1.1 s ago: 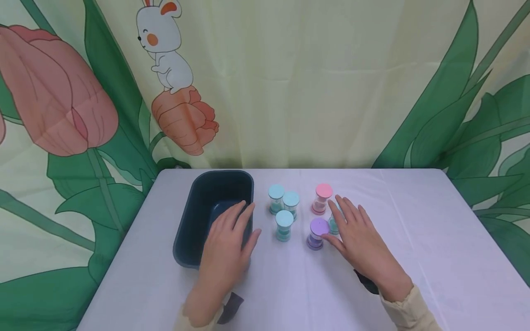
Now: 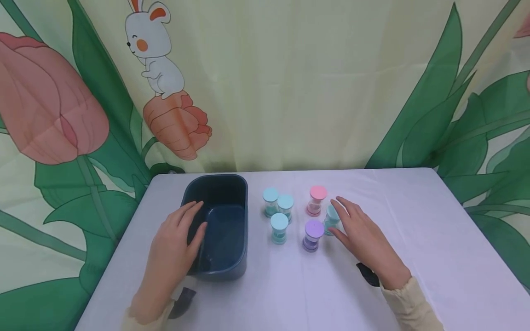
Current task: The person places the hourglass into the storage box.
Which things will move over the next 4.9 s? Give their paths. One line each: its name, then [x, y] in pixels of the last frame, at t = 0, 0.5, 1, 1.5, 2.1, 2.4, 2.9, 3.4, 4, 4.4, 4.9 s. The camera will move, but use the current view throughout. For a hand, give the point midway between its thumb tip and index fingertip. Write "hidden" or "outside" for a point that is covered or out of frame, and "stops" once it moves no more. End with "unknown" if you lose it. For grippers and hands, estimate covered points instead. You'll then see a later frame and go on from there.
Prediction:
teal hourglass: [332, 220] [332, 220] [332, 220] [332, 220] [332, 219] [331, 218] [331, 216] [333, 208] [328, 203] [323, 197] [310, 193]
left hand: [204, 215] [189, 213] [182, 212] stops
right hand: [336, 218] [336, 217] [335, 215] [335, 215] [334, 214] [334, 214] [337, 211] [339, 204] [335, 199] [331, 195] [317, 189]

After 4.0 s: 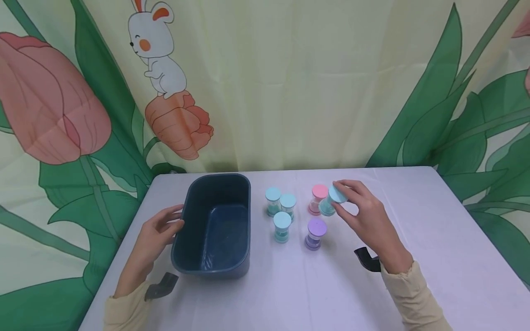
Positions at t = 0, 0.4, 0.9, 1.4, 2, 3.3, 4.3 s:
teal hourglass: [332, 200] [327, 196] [314, 192] [298, 190] [280, 186] [239, 176] [217, 175]
right hand: [338, 197] [334, 193] [320, 188] [303, 187] [283, 183] [239, 172] [213, 168]

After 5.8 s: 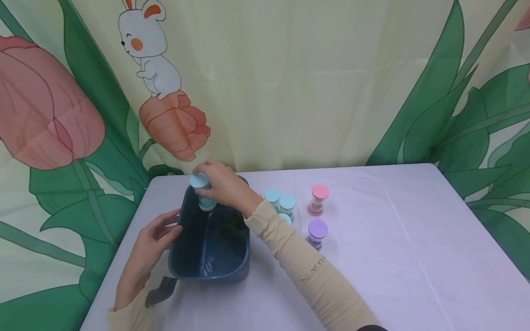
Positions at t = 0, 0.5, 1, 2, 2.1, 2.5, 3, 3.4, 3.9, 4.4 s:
teal hourglass: [204, 192] [207, 201] [211, 207] stops
right hand: [195, 184] [200, 194] [203, 200] [209, 205] [209, 205] [207, 203] [205, 195] [209, 191] [220, 192] [242, 195]

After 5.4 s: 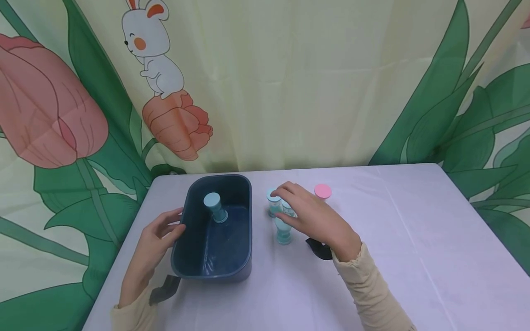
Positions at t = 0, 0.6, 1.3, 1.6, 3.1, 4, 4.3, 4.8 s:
purple hourglass: [318, 236] [318, 236] [318, 236] [318, 236] [314, 228] [305, 213] [304, 209] [298, 203]
right hand: [276, 210] [295, 216] [305, 225] [310, 228] [314, 224] [303, 210] [303, 205] [297, 199]

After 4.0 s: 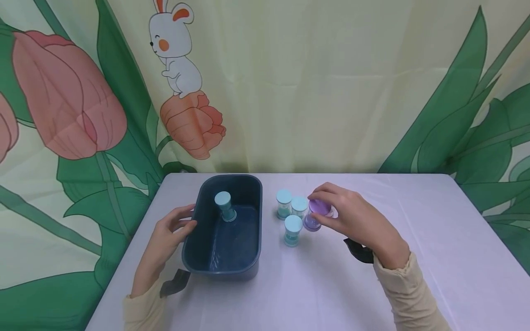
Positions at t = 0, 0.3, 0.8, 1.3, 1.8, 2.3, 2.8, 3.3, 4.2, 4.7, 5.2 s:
purple hourglass: [316, 214] [316, 210] [310, 204] [297, 199] [285, 192] [276, 188] [267, 187] [259, 186] [250, 187] [247, 189] [247, 193]
right hand: [315, 212] [315, 207] [310, 201] [295, 196] [282, 188] [273, 184] [263, 182] [255, 183] [244, 183] [241, 185] [240, 188]

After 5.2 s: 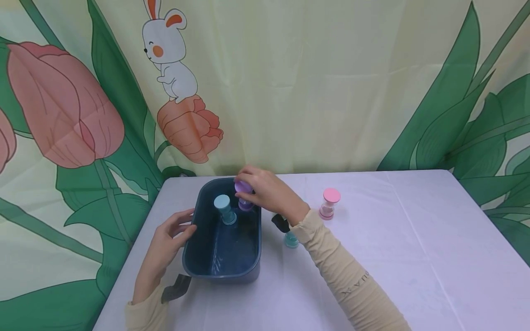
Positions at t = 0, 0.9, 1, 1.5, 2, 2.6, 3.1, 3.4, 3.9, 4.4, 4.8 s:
purple hourglass: [245, 196] [246, 201] [246, 202] [245, 205] stops
right hand: [238, 190] [239, 197] [239, 198] [238, 201] [237, 204] [237, 206] [239, 202] [244, 202] [259, 201] [276, 200] [287, 203]

